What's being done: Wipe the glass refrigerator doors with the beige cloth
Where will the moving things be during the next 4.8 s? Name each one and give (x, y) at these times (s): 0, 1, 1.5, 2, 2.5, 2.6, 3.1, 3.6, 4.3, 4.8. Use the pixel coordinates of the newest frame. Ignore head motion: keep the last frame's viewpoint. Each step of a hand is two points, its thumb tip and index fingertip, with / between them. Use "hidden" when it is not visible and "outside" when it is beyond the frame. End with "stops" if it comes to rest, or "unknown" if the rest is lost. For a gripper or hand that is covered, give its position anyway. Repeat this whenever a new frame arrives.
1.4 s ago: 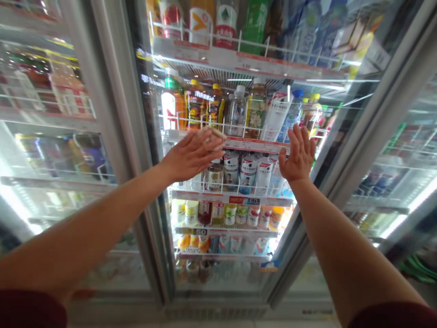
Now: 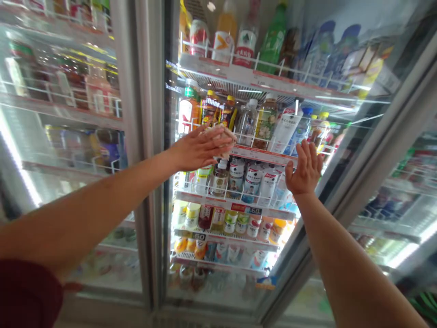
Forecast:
beige cloth: (223, 140) (210, 101) (212, 108) (208, 123) (217, 139) (223, 152) (228, 147) (214, 142) (207, 127) (214, 139)
left hand: (216, 157)/(232, 144) (212, 139)/(224, 120) (214, 141)/(224, 122) (211, 153)/(223, 132) (211, 164)/(226, 149) (211, 171)/(229, 164) (217, 166)/(233, 160) (201, 158)/(221, 155) (208, 154)/(219, 138) (205, 155)/(223, 149)

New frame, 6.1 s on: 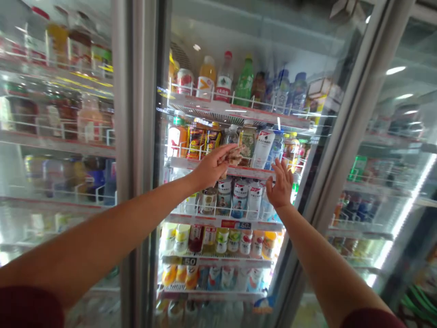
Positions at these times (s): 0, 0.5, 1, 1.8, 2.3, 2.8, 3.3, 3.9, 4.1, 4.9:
beige cloth: (234, 155) (257, 175) (274, 156) (294, 154) (291, 157) (284, 156) (277, 162) (289, 145) (292, 152) (292, 149)
left hand: (231, 161)/(238, 146) (248, 181)/(257, 155) (193, 170)/(196, 153) (192, 171)/(194, 152) (198, 172)/(193, 153) (192, 171)/(195, 153) (199, 172)/(194, 153) (201, 174)/(193, 153) (199, 171)/(193, 153) (192, 172)/(196, 153)
right hand: (270, 178)/(270, 166) (262, 157)/(261, 151) (269, 168)/(276, 150) (293, 164)/(295, 150) (286, 174)/(291, 156) (285, 168)/(287, 151) (273, 176)/(278, 157) (282, 162)/(289, 143) (281, 168)/(293, 150) (283, 167)/(295, 149)

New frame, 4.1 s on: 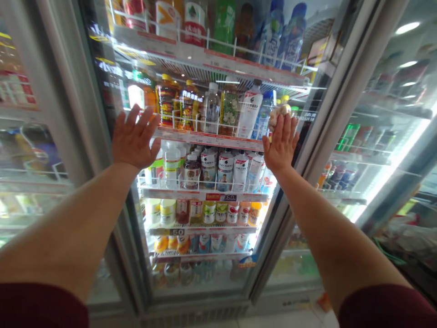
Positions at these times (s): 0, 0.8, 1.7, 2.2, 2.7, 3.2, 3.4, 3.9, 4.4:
beige cloth: (278, 117) (278, 113) (286, 112) (284, 113) (281, 111) (278, 120) (279, 120) (281, 107) (284, 105)
right hand: (265, 135)/(280, 114) (268, 134)/(282, 112) (275, 130)/(292, 109) (271, 134)/(287, 113) (268, 133)/(284, 113) (265, 138)/(281, 119) (266, 138)/(278, 119) (271, 128)/(285, 107) (272, 124)/(290, 103)

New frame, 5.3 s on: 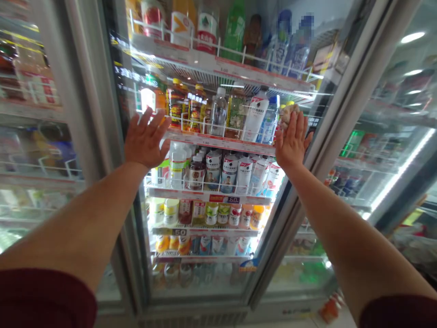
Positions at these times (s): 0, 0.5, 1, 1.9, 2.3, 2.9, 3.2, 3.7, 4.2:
beige cloth: (289, 116) (287, 112) (284, 120) (290, 124) (298, 114) (289, 130) (299, 119) (301, 128) (287, 156)
right hand: (278, 135)/(292, 115) (275, 134)/(291, 114) (272, 140)/(287, 121) (279, 141)/(294, 122) (284, 134)/(301, 115) (278, 145)/(291, 126) (286, 137)/(302, 119) (283, 142)/(306, 124) (287, 173)/(291, 150)

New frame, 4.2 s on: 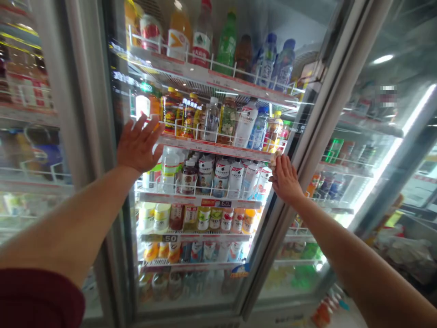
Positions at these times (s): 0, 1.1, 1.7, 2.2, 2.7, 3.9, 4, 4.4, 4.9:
beige cloth: (275, 162) (265, 157) (262, 168) (264, 162) (263, 166) (215, 157) (208, 154) (172, 165) (156, 200)
left hand: (163, 146)/(164, 125) (164, 146)/(165, 127) (167, 150)/(165, 126) (163, 147)/(165, 126) (164, 146)/(160, 129) (164, 147)/(162, 126) (165, 147)/(162, 127) (164, 174)/(162, 149) (169, 211)/(156, 193)
right hand: (275, 178)/(278, 157) (259, 175)/(268, 159) (252, 182)/(264, 164) (255, 178)/(264, 159) (253, 181)/(264, 164) (212, 177)/(216, 158) (203, 176)/(208, 156) (173, 188)/(173, 167) (210, 196)/(203, 182)

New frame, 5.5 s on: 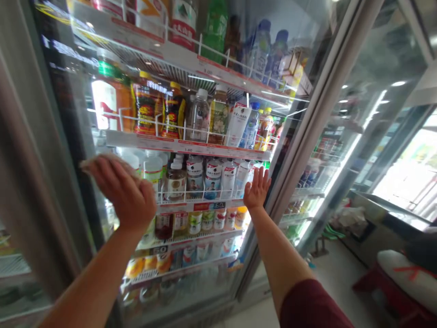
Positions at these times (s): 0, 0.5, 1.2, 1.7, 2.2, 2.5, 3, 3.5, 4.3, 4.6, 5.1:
beige cloth: (106, 165) (125, 177) (173, 158) (177, 144) (204, 147) (216, 186) (176, 184) (136, 170) (144, 190) (96, 120) (183, 143)
left hand: (154, 187)/(121, 169) (156, 197)/(142, 179) (188, 182)/(185, 163) (194, 170)/(191, 150) (206, 172)/(216, 159) (206, 195)/(225, 188) (170, 199)/(188, 188) (149, 192)/(153, 174) (151, 200)/(157, 181) (138, 154)/(131, 125) (179, 162)/(192, 148)

